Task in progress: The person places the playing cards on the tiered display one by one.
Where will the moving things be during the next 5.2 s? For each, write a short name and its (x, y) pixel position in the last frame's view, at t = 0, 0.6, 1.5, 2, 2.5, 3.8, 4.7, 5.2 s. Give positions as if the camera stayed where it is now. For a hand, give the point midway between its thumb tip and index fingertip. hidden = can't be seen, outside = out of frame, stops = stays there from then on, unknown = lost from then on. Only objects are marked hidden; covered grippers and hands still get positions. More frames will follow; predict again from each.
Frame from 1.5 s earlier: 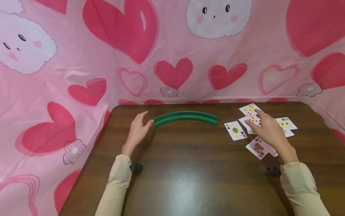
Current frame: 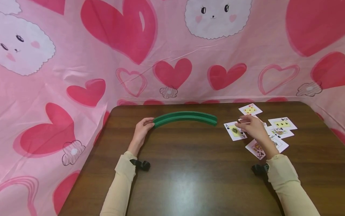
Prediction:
ace of spades playing card: (235, 131) (234, 131) (231, 131) (233, 128) (234, 115) (201, 98) (184, 100) (181, 99)
right hand: (240, 121) (235, 128) (238, 132) (242, 128) (242, 112) (210, 96) (193, 96) (190, 96)

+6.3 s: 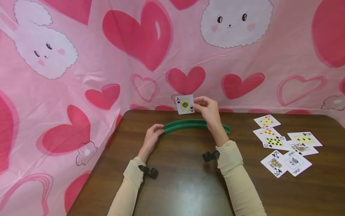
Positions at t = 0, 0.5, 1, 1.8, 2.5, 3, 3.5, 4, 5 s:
ace of spades playing card: (185, 104) (177, 111) (173, 115) (171, 117) (168, 118) stops
right hand: (193, 101) (184, 108) (180, 112) (177, 115) (174, 115) (172, 116) (173, 117) (174, 117) (221, 114)

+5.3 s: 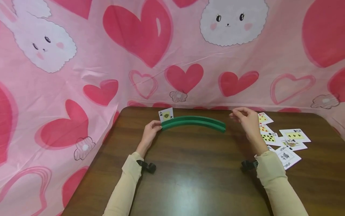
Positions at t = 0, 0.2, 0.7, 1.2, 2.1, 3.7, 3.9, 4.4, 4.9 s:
right hand: (236, 110) (246, 111) (270, 112) (284, 114) (304, 122) unknown

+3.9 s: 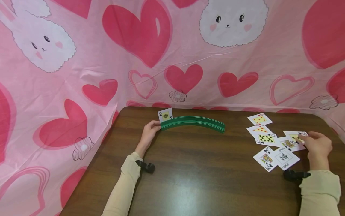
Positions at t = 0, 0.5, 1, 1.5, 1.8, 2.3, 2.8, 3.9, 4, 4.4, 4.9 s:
three of clubs playing card: hidden (295, 138) (295, 139) (296, 140) (297, 140) (302, 135) (304, 130) (307, 117) (308, 115) (305, 111) (297, 107)

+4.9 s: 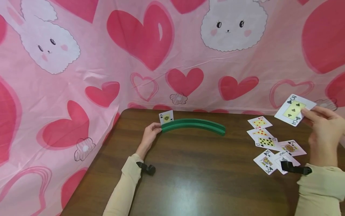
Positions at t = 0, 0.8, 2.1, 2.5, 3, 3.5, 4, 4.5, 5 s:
three of clubs playing card: (295, 110) (278, 104) (249, 104) (242, 104) (234, 105) (226, 105) (217, 107) (208, 107) (198, 109)
right hand: (311, 107) (291, 102) (261, 101) (254, 100) (245, 99) (236, 100) (226, 101) (215, 102) unknown

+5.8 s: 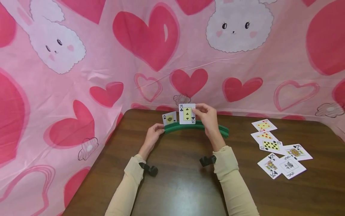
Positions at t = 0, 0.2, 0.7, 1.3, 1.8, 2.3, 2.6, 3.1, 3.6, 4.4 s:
three of clubs playing card: (187, 114) (185, 116) (180, 119) (178, 121) (175, 122) (174, 124) stops
right hand: (193, 107) (191, 109) (186, 114) (184, 117) (181, 119) (180, 120) (179, 119) (178, 119) (178, 119) (215, 118)

